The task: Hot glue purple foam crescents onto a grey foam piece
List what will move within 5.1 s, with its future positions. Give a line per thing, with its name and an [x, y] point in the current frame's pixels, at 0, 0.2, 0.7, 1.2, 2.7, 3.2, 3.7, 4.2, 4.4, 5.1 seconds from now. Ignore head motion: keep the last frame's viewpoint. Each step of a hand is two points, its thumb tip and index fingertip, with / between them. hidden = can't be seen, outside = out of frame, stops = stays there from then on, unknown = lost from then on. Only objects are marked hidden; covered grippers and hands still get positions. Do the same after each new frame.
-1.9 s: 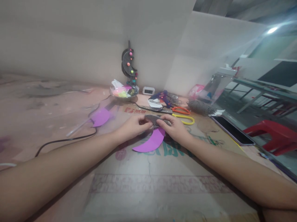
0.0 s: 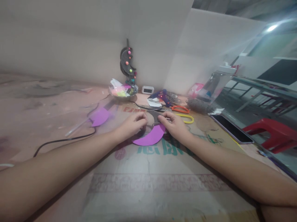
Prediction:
grey and purple foam crescent: [156, 129] [157, 128] [156, 129] [156, 130] [154, 136] [154, 137] [154, 135] [154, 136] [153, 137] [148, 127]
left hand: [146, 123]/[146, 124] [143, 118]/[142, 121] [151, 118]/[147, 120] [148, 115]/[146, 122] [152, 121]/[149, 125] [151, 123]/[149, 126] [148, 123]/[147, 122] [153, 123]/[151, 128] [153, 124]/[150, 129] [147, 113]/[143, 119]
right hand: [159, 117]/[162, 122] [160, 115]/[163, 121] [159, 116]/[162, 122] [159, 117]/[161, 122] [155, 120]/[159, 124] [155, 121]/[158, 125] [156, 119]/[159, 124] [156, 119]/[158, 124] [155, 121]/[157, 125] [164, 110]/[164, 114]

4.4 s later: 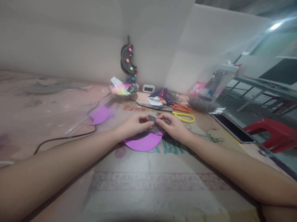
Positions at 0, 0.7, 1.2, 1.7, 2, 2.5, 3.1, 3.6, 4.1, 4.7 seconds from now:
grey and purple foam crescent: [154, 136] [148, 126] [150, 125] [151, 125] [151, 125] [147, 121] [149, 122] [146, 122] stops
blue hot glue gun: [161, 94] [161, 94] [161, 94] [163, 93] [165, 89] [178, 97] [173, 113] [164, 114] [160, 118] [162, 119]
left hand: [154, 123]/[151, 128] [148, 112]/[144, 118] [148, 111]/[143, 119] [149, 111]/[144, 117] [150, 112]/[145, 117] [145, 105]/[140, 113] [145, 108]/[142, 113] stops
right hand: [156, 120]/[158, 124] [165, 108]/[165, 112] [174, 108]/[173, 102] [162, 99]/[164, 96] [164, 95]/[165, 95] [174, 110]/[172, 115] [180, 128]/[177, 134] [163, 122]/[165, 123] [160, 126]/[166, 127] [160, 126]/[163, 124]

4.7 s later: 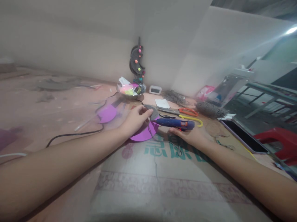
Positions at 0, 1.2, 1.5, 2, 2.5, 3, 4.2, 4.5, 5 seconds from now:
blue hot glue gun: [174, 123] [175, 122] [176, 121] [178, 120] [179, 118] [180, 116] [171, 97] stops
right hand: [168, 129]/[171, 127] [170, 127]/[174, 129] [171, 125]/[175, 128] [171, 124]/[175, 126] [172, 123]/[175, 122] [174, 120]/[177, 121] [170, 102]/[173, 98] [181, 101]/[181, 103] [158, 138]/[159, 133]

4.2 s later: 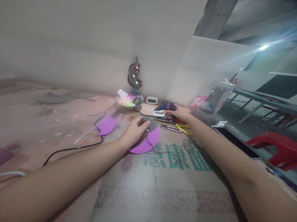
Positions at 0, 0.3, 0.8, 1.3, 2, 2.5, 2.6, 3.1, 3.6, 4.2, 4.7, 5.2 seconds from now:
grey and purple foam crescent: [153, 135] [153, 133] [152, 132] [155, 143] [155, 141] [156, 143] [156, 143] [156, 144] [156, 139] [157, 139] [158, 142] [158, 143]
left hand: [151, 121]/[148, 127] [149, 120]/[147, 125] [148, 119]/[145, 124] [157, 130]/[154, 132] [155, 127]/[152, 129] [156, 129]/[152, 131] [156, 129]/[152, 131] [157, 130]/[153, 131] [155, 126]/[150, 130] [156, 125]/[151, 133] [156, 126]/[154, 129] [157, 128]/[155, 131]
right hand: [166, 112]/[169, 107] [176, 111]/[176, 113] [157, 149]/[157, 143] [167, 130]/[162, 131] [170, 137]/[171, 141] [167, 132]/[170, 136] [167, 132]/[170, 135] [167, 130]/[168, 133] [170, 127]/[170, 128] [161, 134]/[166, 142] [162, 132]/[161, 135] [169, 128]/[169, 126]

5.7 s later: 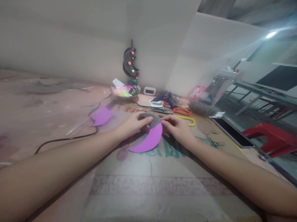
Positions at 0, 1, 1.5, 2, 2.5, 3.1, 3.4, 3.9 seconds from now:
left hand: [154, 119]/[152, 123] [154, 120]/[152, 125] [155, 122]/[154, 126] [156, 125]/[151, 130] [156, 123]/[150, 130] [154, 121]/[150, 126] [155, 122]/[150, 127] [155, 119]/[150, 126]

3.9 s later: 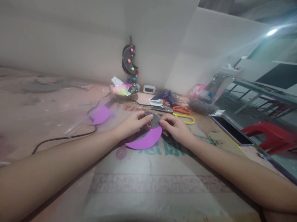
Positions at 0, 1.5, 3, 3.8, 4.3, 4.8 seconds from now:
left hand: [154, 117]/[149, 124] [155, 119]/[152, 124] stops

